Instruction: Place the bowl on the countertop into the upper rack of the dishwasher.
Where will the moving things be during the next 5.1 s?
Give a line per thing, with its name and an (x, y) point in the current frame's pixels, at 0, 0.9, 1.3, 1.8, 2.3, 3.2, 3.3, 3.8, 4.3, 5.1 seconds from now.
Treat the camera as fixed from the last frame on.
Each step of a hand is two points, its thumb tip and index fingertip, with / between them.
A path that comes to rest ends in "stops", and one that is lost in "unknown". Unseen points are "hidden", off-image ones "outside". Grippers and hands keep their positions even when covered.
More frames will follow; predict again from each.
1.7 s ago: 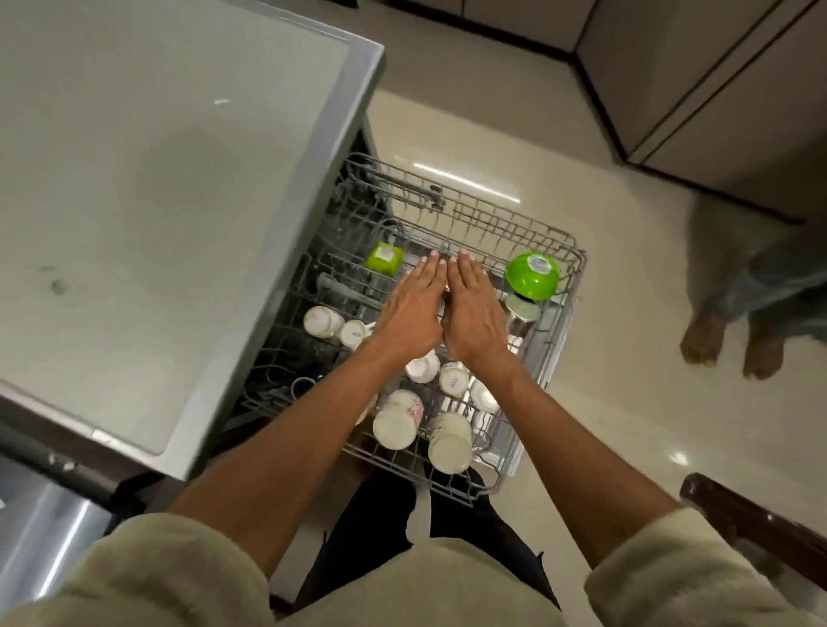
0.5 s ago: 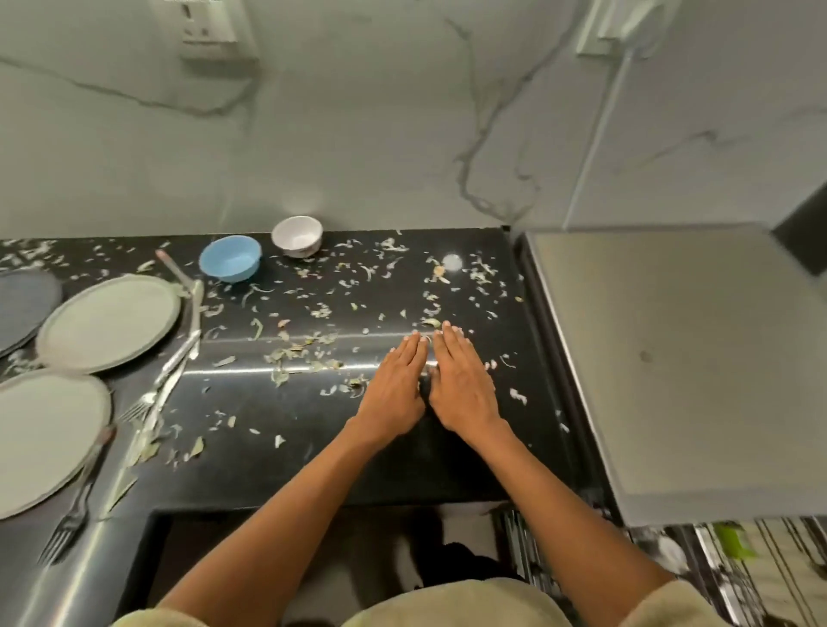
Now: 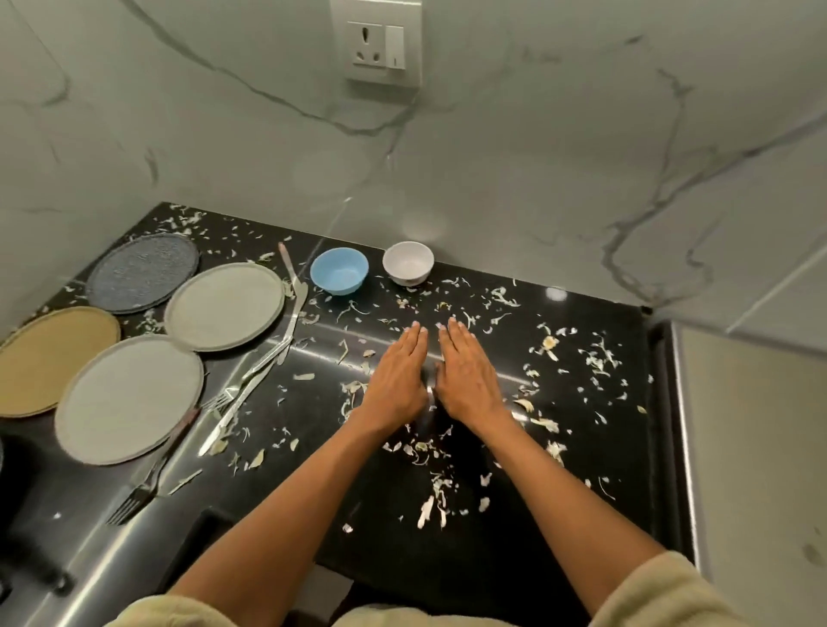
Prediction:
white floral bowl: (408, 262) (408, 262) (408, 279) (428, 338) (482, 416) outside outside outside outside outside
left hand: (420, 374)/(420, 323) (383, 304)/(385, 261) (387, 323)/(386, 271) (404, 376)/(409, 307) (463, 450)/(480, 383) outside outside outside outside outside
right hand: (438, 359)/(448, 320) (419, 289)/(412, 279) (423, 294)/(412, 293) (437, 336)/(436, 324) (508, 416)/(505, 403) outside outside outside outside outside

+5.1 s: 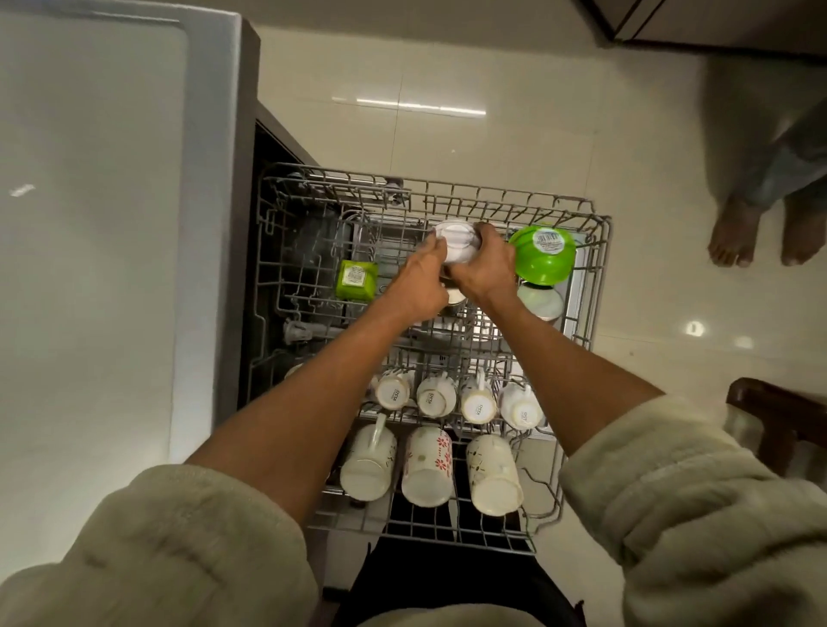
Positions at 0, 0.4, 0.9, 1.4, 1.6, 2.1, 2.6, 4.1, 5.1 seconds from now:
white floral bowl: (456, 242) (455, 238) (431, 233) stops
left hand: (433, 289)/(438, 233) (431, 295)/(440, 236) (427, 294)/(425, 237) (418, 299)/(421, 238) (419, 314)/(421, 248) (374, 377)/(339, 314) outside outside outside
right hand: (437, 260)/(464, 236) (461, 272)/(474, 239) (448, 282)/(447, 239) (448, 285)/(452, 232) (442, 293)/(446, 239) (362, 377)/(346, 310) outside outside outside

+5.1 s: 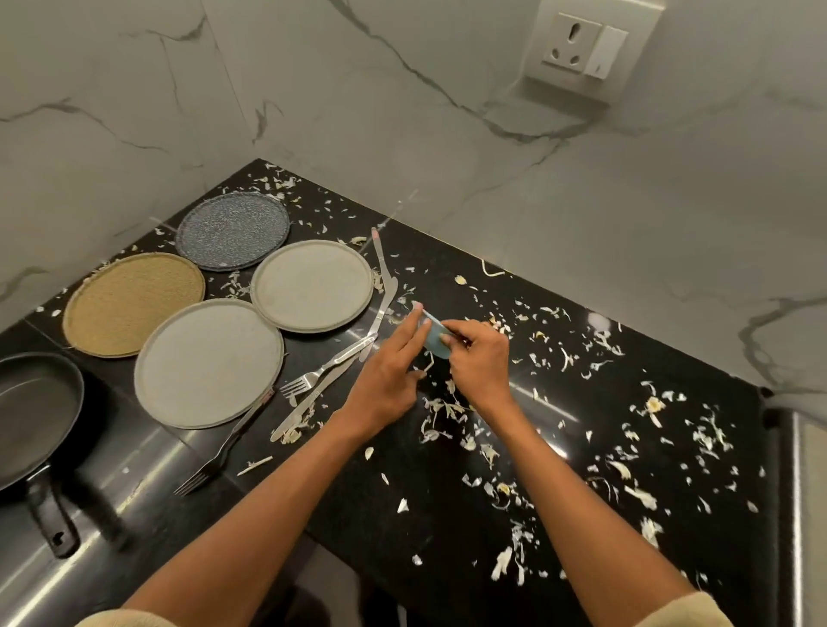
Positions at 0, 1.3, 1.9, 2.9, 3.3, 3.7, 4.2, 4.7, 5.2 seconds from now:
light blue bowl: (438, 336) outside outside outside outside outside outside outside outside
left hand: (413, 374)/(424, 315) outside outside outside outside outside outside outside outside
right hand: (445, 338)/(441, 325) outside outside outside outside outside outside outside outside

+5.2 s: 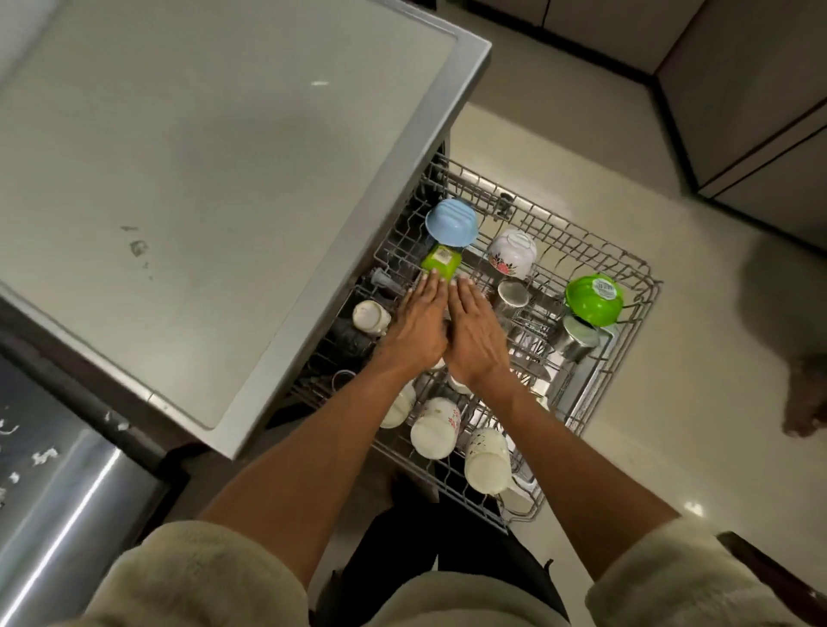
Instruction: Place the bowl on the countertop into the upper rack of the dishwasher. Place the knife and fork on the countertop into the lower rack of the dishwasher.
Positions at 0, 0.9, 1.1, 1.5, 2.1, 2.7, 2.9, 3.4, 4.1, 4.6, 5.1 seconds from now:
upper dishwasher rack: (472, 336) (472, 336) (472, 336) (472, 336) (472, 336) (467, 331) (450, 321) (372, 275) (362, 263) (345, 256) (350, 256)
left hand: (441, 319)/(440, 271) (428, 508)/(410, 450) (481, 514)/(460, 454) (577, 502)/(544, 452) (595, 500)/(554, 453) (563, 469)/(559, 440) (542, 455)/(539, 427) (461, 395)/(438, 371) (465, 394)/(418, 355) (398, 363)/(353, 321) (403, 359)/(358, 321)
right hand: (436, 328)/(452, 280) (446, 500)/(435, 445) (499, 494)/(477, 444) (613, 467)/(572, 429) (633, 426)/(587, 403) (626, 374)/(604, 379) (603, 360)/(583, 364) (493, 300)/(480, 307) (485, 270)/(453, 277) (426, 243)/(395, 250) (429, 269)/(414, 222)

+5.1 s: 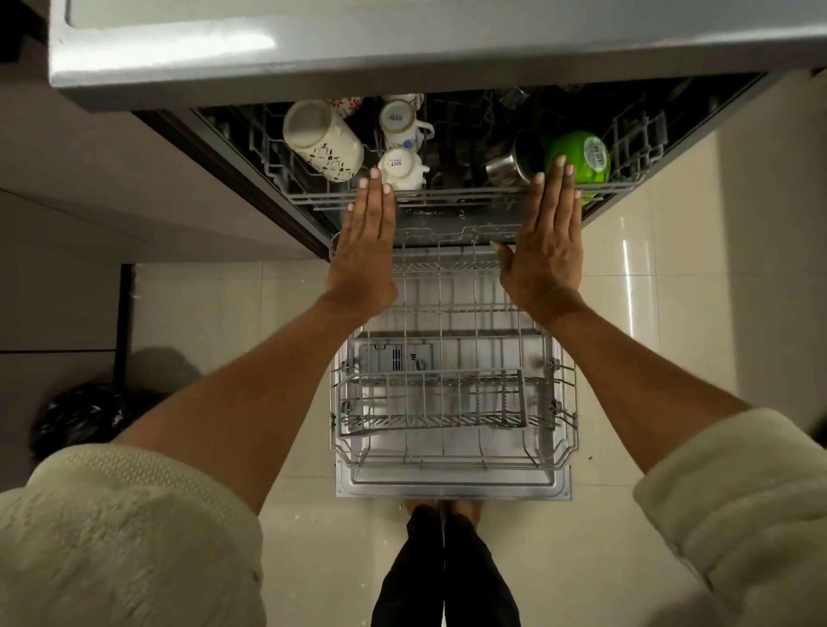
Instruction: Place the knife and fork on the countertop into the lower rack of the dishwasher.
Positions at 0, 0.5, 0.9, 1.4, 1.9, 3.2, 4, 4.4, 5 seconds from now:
left hand: (378, 272)/(385, 185) (390, 248)/(390, 156) (391, 262)/(381, 160) (322, 310)/(264, 177) outside outside outside outside outside
right hand: (503, 235)/(551, 173) (499, 214)/(552, 133) (492, 225)/(544, 144) (385, 275)/(401, 173) outside outside outside outside outside

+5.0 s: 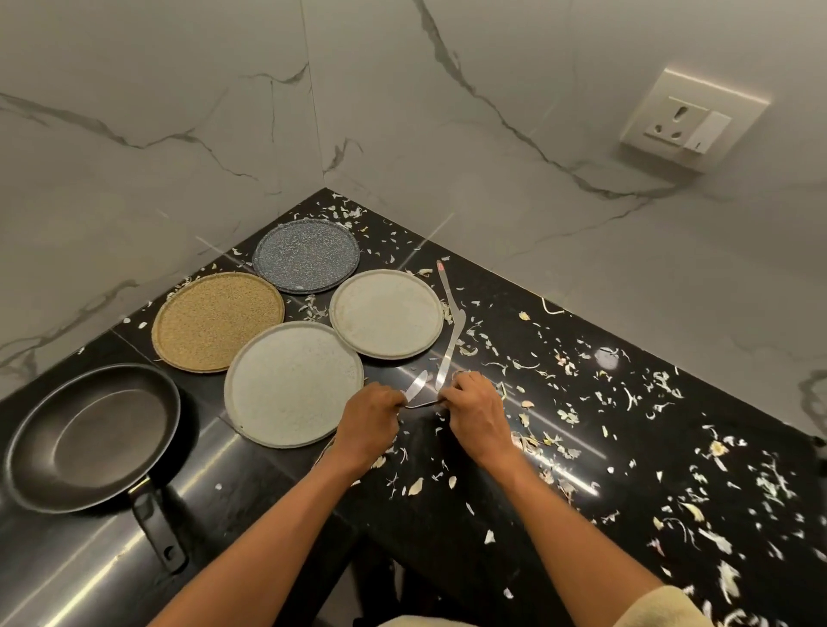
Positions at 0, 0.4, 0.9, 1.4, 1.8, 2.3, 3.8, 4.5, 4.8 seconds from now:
silver fork: (424, 405) (452, 442) (529, 561) outside outside outside outside outside outside
left hand: (393, 412)/(404, 408) (435, 469)/(445, 467) (517, 597)/(530, 583) outside outside outside outside outside outside
right hand: (453, 403)/(449, 404) (452, 423)/(459, 430) (532, 570)/(521, 556) outside outside outside outside outside outside

